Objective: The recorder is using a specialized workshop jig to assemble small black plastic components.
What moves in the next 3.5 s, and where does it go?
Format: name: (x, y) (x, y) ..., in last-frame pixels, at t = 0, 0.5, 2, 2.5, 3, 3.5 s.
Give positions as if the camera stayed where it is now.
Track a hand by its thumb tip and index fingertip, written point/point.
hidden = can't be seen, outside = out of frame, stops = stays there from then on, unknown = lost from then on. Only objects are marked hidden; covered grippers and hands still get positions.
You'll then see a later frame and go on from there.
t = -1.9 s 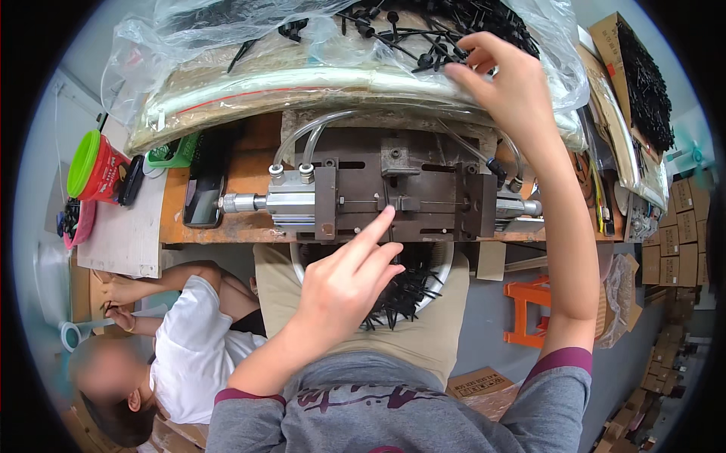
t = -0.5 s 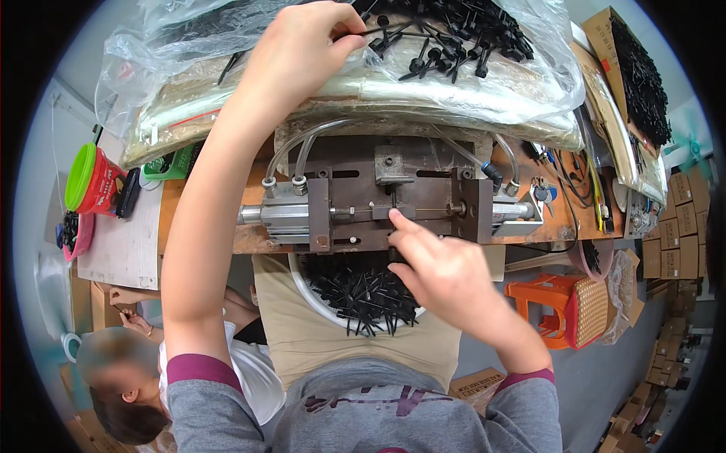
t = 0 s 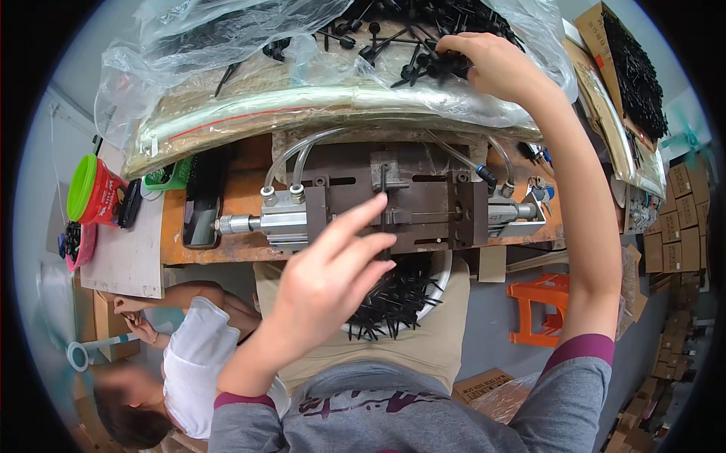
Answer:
black plastic pin with round head: hidden (496, 43) (404, 210) hidden hidden hidden
black plastic pin with round head: hidden (464, 68) (451, 225) (445, 248) (436, 259) (433, 257)
left hand: (388, 267)/(385, 239) (390, 270)/(390, 252) (401, 266)/(395, 255) (154, 241)/(148, 230) (86, 251)/(79, 245) (209, 181)/(207, 159)
right hand: (474, 68)/(444, 48) (475, 41)/(469, 40) (444, 261)/(453, 239) (445, 252)/(450, 237) (429, 263)/(432, 248) (426, 258)/(427, 245)

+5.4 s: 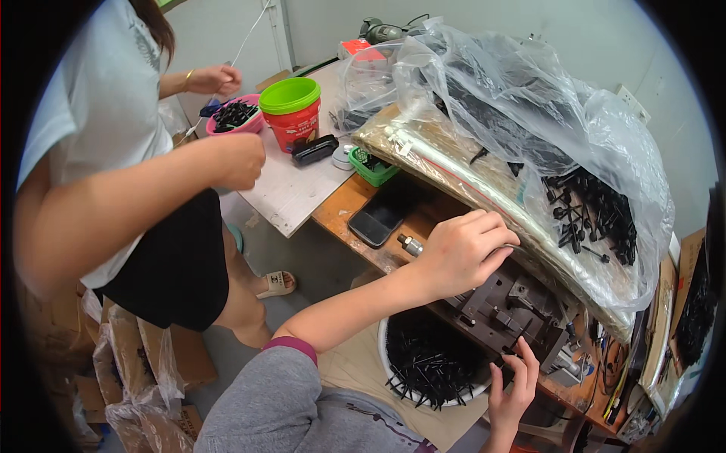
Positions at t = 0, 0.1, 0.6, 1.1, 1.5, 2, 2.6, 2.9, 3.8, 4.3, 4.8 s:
black plastic pin with round head: (506, 360) (506, 359) (505, 359) (502, 356) (500, 357) (503, 356) (509, 338) (507, 324) (508, 319) hidden hidden
black plastic pin with round head: hidden hidden hidden hidden hidden hidden hidden hidden (568, 247) (506, 321) (509, 319)
left hand: (507, 250)/(511, 242) (508, 252)/(511, 243) (499, 254)/(502, 243) (495, 259)/(498, 246) (494, 262)/(495, 250) (531, 260)/(533, 246) (565, 242)/(573, 232) (578, 243)/(581, 231) (546, 275)/(566, 261) (476, 359)/(486, 347) (481, 357)/(493, 342)
right hand: (495, 367)/(506, 360) (495, 366)/(507, 359) (494, 365)/(505, 358) (492, 364)/(503, 356) (492, 365)/(502, 357) (493, 365)/(504, 357) (490, 361)/(502, 353) (486, 354)/(498, 345) (491, 351)/(502, 344) (568, 231)/(568, 223) (553, 325)/(562, 305)

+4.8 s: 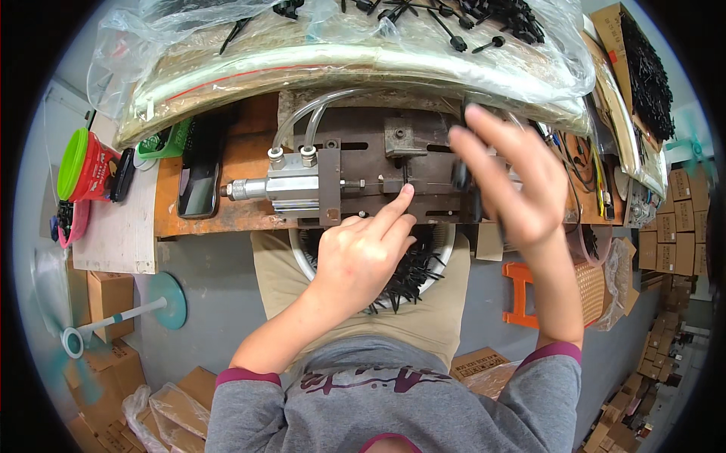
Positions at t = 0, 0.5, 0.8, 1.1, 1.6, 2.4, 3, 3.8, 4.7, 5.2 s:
black plastic pin with round head: (461, 153) (488, 208) (491, 209) (462, 226) (405, 189) hidden hidden hidden hidden hidden
black plastic pin with round head: (474, 187) (498, 204) (513, 214) (486, 219) (488, 224) (403, 189) (405, 183) hidden hidden hidden
black plastic pin with round head: hidden hidden hidden hidden hidden hidden (552, 91) (402, 185) hidden hidden
left hand: (407, 244)/(408, 221) (402, 254)/(403, 232) (402, 241)/(403, 224) (417, 267)/(425, 239) (404, 246)/(407, 227) (401, 255)/(404, 232) (405, 244)/(406, 222) (405, 246)/(406, 228) (420, 207)/(440, 175) (398, 227)/(424, 229)
right hand: (472, 164)/(466, 131) (469, 205)/(469, 183) (479, 205)/(475, 203) (455, 214)/(452, 220) (496, 200)/(464, 227) (511, 25)/(507, 16) (535, 95)/(512, 81) (430, 27)/(440, 9) (434, 198)/(427, 167) (426, 274)/(416, 246)

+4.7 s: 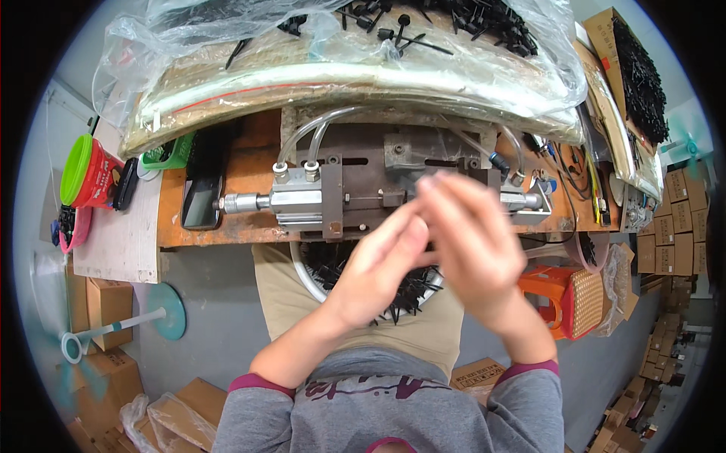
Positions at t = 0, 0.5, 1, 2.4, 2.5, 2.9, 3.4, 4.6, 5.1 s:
black plastic pin with round head: hidden (404, 243) (405, 200) (406, 205) (406, 205) hidden hidden hidden hidden
black plastic pin with round head: hidden (388, 239) (335, 247) (368, 218) (364, 222) (403, 204) (405, 200) (405, 210) hidden
black plastic pin with round head: hidden hidden hidden hidden hidden hidden (459, 191) (445, 271) (404, 199)
black plastic pin with round head: hidden hidden hidden hidden hidden hidden (483, 138) (481, 223) (503, 215)
left hand: (418, 219)/(438, 189) (397, 239)/(423, 241) (348, 254)/(366, 268) (359, 281)/(358, 230) (373, 284)/(370, 250) (403, 261)/(401, 244) (403, 254)/(405, 233) (425, 313)/(433, 284) (403, 253)/(404, 236)
right hand: (432, 210)/(425, 182) (425, 285)/(415, 257) (407, 259)/(407, 242) (399, 236)/(413, 213) (439, 130)/(442, 116) (410, 38)/(405, 32) (476, 181)/(466, 154) (492, 213)/(478, 217) (520, 238)/(496, 192)

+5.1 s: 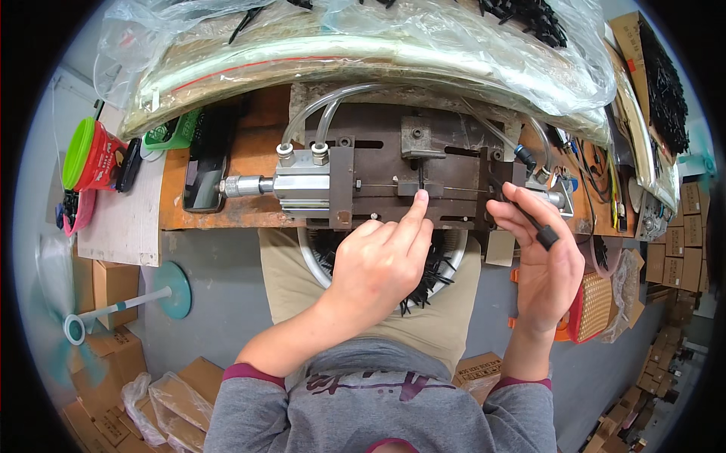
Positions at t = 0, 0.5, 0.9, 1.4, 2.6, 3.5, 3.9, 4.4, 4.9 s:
white basin of black parts: (386, 266) (386, 266) (386, 266) (386, 266) (336, 280) (348, 254) (328, 265) (330, 255) (339, 236)
black plastic pin with round head: (421, 188) (420, 209) hidden hidden hidden hidden hidden hidden hidden
black plastic pin with round head: (524, 213) (435, 211) (419, 181) (419, 203) hidden hidden hidden hidden hidden
left hand: (416, 246)/(419, 228) (409, 274)/(412, 255) (389, 320)/(391, 305) (352, 310)/(380, 273) (364, 291)/(350, 228) (291, 331)/(255, 319) (299, 356)/(261, 344) (299, 358)/(264, 346) (306, 357)/(275, 343)
right hand: (545, 243)/(522, 190) (433, 254)/(442, 236) (417, 241)/(421, 228) (418, 307)/(441, 267) (405, 268)/(424, 220) (383, 269)/(373, 257) (355, 269)/(348, 252) (349, 244)/(351, 225) (397, 186)/(398, 167)

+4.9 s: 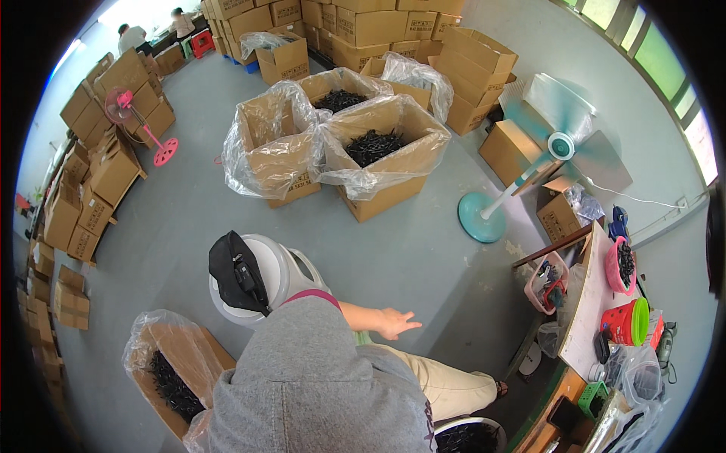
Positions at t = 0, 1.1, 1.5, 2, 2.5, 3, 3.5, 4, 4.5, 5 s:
plastic-lined cardboard box of black parts: (380, 154) (380, 154) (384, 151) (382, 153) (383, 153) (389, 176) (435, 257) (469, 290) stops
white basin of black parts: (467, 437) outside outside outside outside outside outside (460, 452) outside outside
left hand: (392, 339)/(421, 325) (375, 189)/(368, 166) (371, 183)/(360, 159) (365, 177)/(360, 176) (373, 190)/(371, 188) (408, 228)/(401, 222) (504, 277)/(501, 274) (454, 359)/(481, 348) (415, 427)/(433, 445) (407, 436)/(411, 446)

